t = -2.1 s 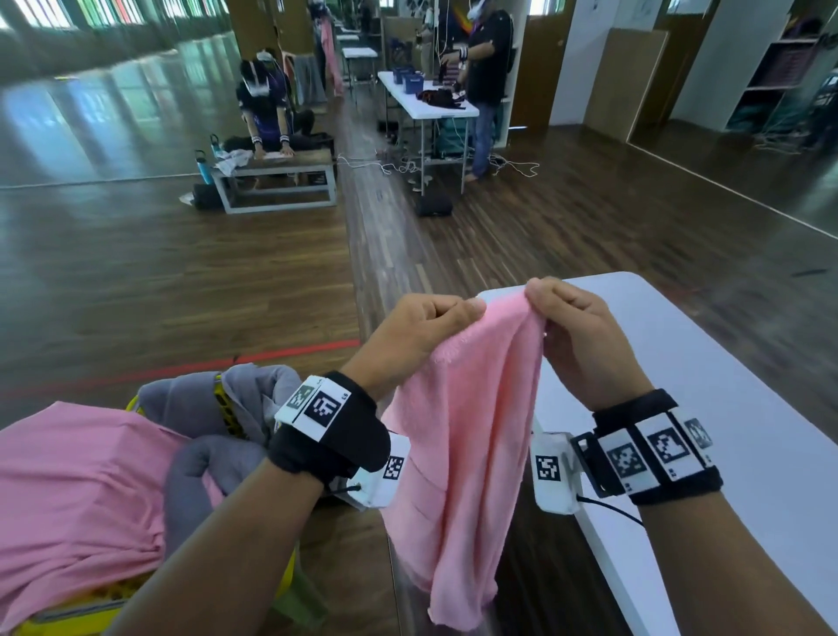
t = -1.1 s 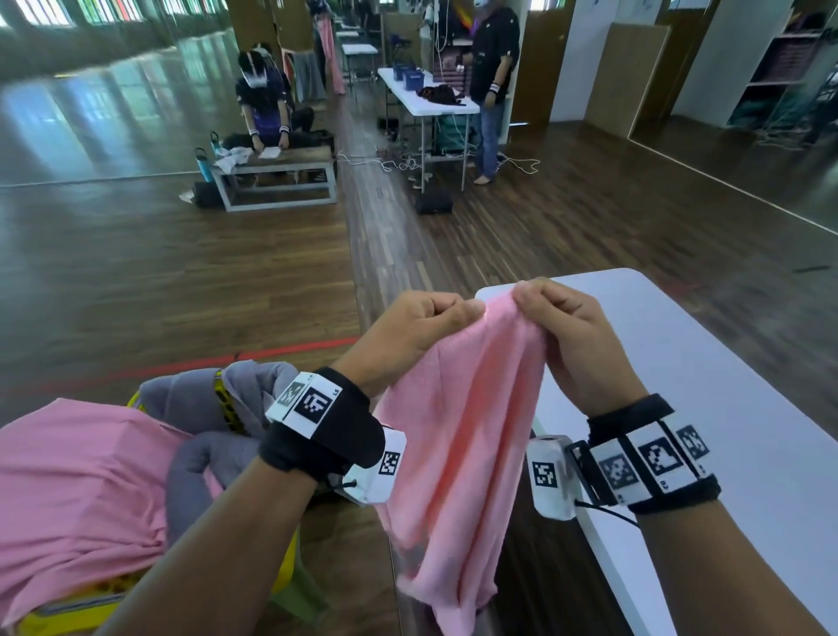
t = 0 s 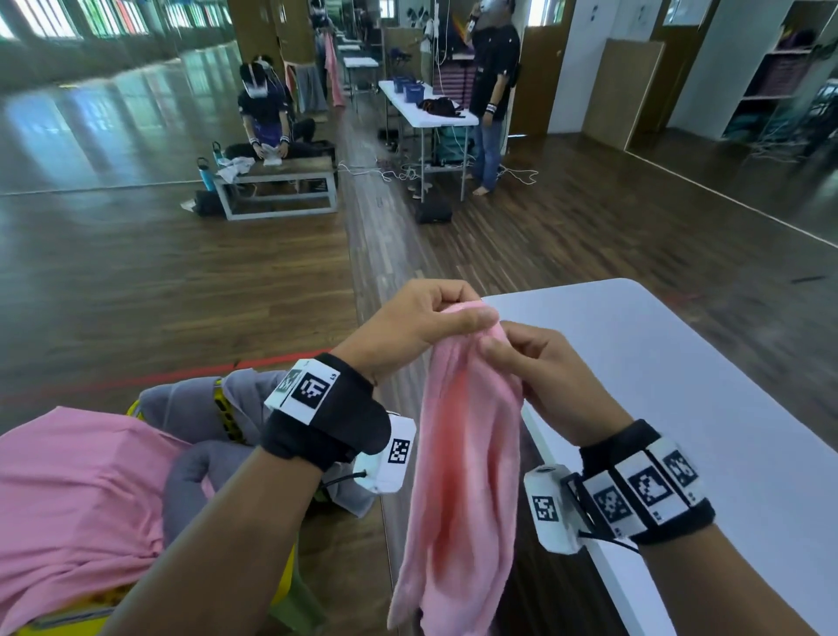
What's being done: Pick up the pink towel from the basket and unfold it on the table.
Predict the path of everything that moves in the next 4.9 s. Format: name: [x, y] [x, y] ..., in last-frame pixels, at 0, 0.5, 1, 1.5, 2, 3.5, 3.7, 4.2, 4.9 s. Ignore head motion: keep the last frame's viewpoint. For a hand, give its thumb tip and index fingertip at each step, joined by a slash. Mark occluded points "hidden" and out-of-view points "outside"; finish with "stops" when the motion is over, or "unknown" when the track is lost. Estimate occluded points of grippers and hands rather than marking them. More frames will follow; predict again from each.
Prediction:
pink towel: [465, 472] [457, 460] [467, 449] [522, 418] [483, 373] [434, 181] [455, 153] [503, 140] [571, 308]
left hand: [491, 314]/[478, 329] [488, 317]/[493, 325] [475, 303]/[478, 326] [527, 295]/[531, 316] [479, 286]/[473, 308] [427, 68]/[430, 84] [450, 44]/[451, 59] [463, 89]/[462, 101] [573, 353]/[566, 364]
right hand: [484, 334]/[470, 347] [496, 302]/[483, 308] [476, 324]/[505, 357] [526, 311]/[540, 336] [493, 282]/[486, 296] [434, 66]/[430, 77] [462, 41]/[457, 50] [543, 64]/[540, 76] [671, 339]/[673, 348]

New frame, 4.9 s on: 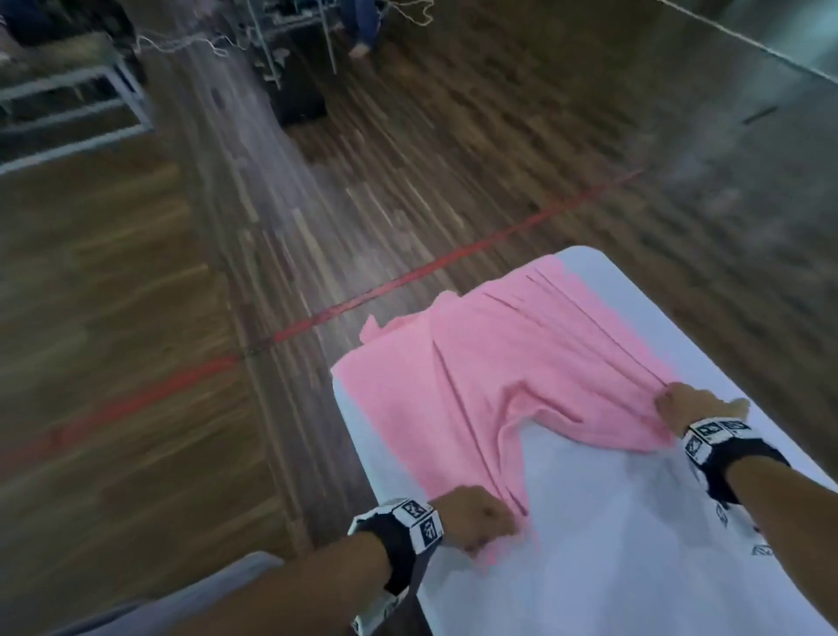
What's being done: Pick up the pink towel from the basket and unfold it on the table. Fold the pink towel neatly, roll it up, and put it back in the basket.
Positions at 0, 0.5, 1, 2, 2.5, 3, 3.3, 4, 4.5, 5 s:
pink towel: [498, 361] [518, 371] [523, 388] [678, 584] outside outside outside outside outside outside
left hand: [514, 520]/[502, 536] [503, 531]/[492, 431] [533, 574]/[513, 463] outside outside outside outside outside outside outside
right hand: [671, 399]/[670, 402] [564, 414]/[587, 371] [580, 452]/[599, 396] outside outside outside outside outside outside outside

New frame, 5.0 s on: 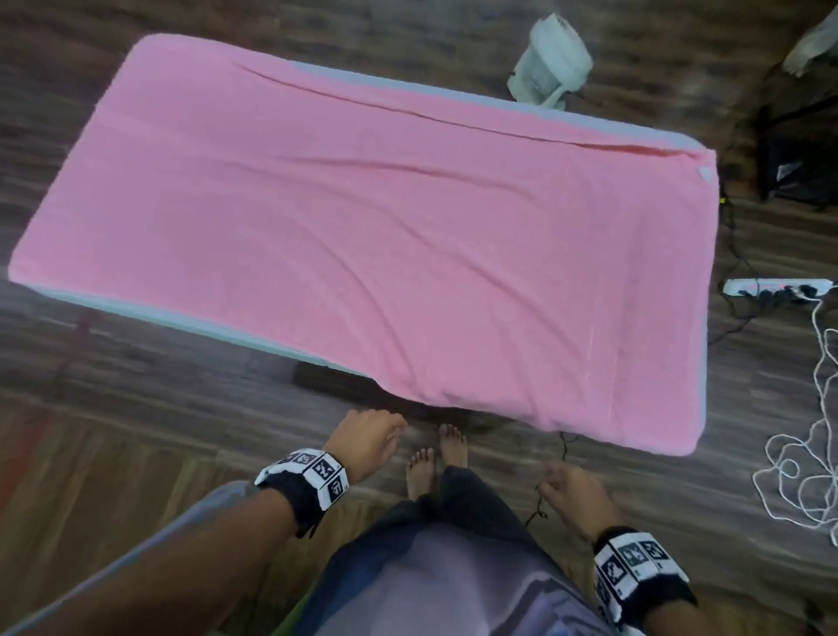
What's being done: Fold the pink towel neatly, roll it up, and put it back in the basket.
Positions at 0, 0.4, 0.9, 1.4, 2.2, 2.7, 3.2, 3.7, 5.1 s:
pink towel: [386, 229] [386, 229] [328, 211] [332, 219] [385, 235] stops
left hand: [394, 434]/[404, 425] [272, 407]/[276, 405] [122, 303]/[139, 286] [107, 308]/[129, 305] [118, 385]/[139, 383] unknown
right hand: [541, 487]/[532, 482] [392, 379]/[382, 380] [301, 348]/[301, 341] [291, 359]/[289, 357] [299, 411]/[286, 414] unknown

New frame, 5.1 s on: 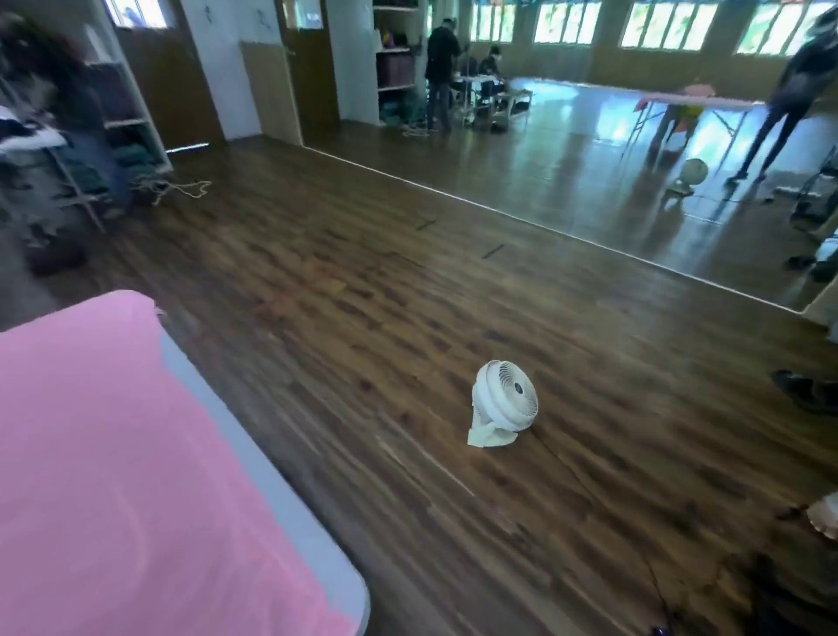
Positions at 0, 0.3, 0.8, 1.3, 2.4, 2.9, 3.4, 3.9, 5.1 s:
pink towel: [98, 472] [98, 472] [98, 472] [98, 472] [64, 492] [89, 470] [94, 469] [94, 469] [88, 514]

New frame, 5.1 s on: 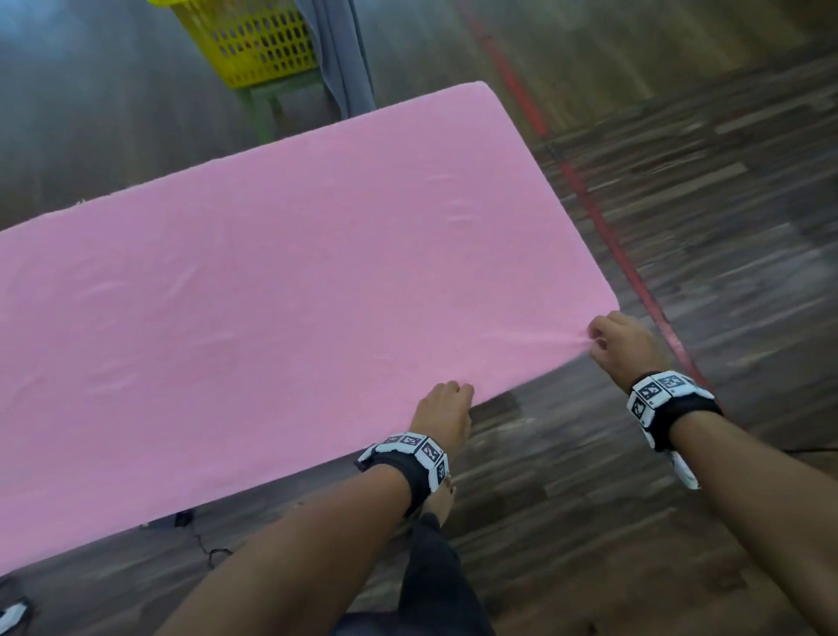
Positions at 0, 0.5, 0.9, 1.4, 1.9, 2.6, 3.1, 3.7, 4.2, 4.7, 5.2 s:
pink towel: [281, 308] [289, 303] [289, 303] [289, 303] [289, 303] [289, 303] [289, 303] [289, 303] [307, 328] [315, 326] [321, 326]

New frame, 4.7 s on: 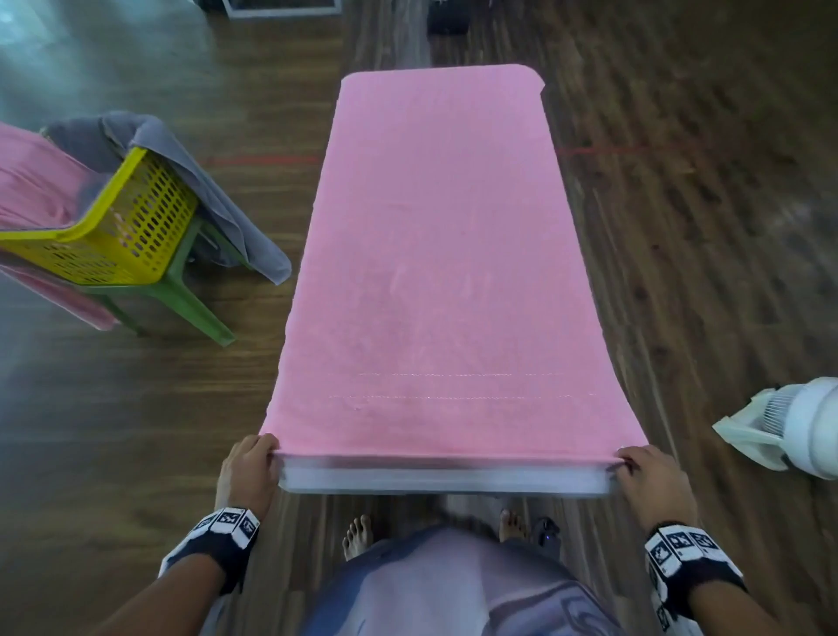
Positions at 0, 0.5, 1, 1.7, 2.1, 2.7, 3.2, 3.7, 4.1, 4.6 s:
pink towel: [445, 249] [444, 247] [442, 245] [441, 243] [441, 239] [441, 240] [440, 234] stops
left hand: [270, 468]/[274, 461] [268, 455]/[274, 449] [283, 477]/[287, 461] [280, 467]/[286, 451] [283, 462]/[287, 449] [287, 467]/[296, 443] [286, 430]/[287, 423] [285, 444]/[291, 431] [284, 445]/[288, 425] [299, 416]/[301, 416]
right hand: [624, 479]/[620, 465] [622, 461]/[617, 452] [613, 482]/[607, 462] [604, 466]/[600, 455] [604, 458]/[595, 449] [599, 469]/[592, 443] [599, 435]/[596, 430] [594, 441]/[589, 429] [594, 449]/[594, 436] [589, 418]/[584, 413]

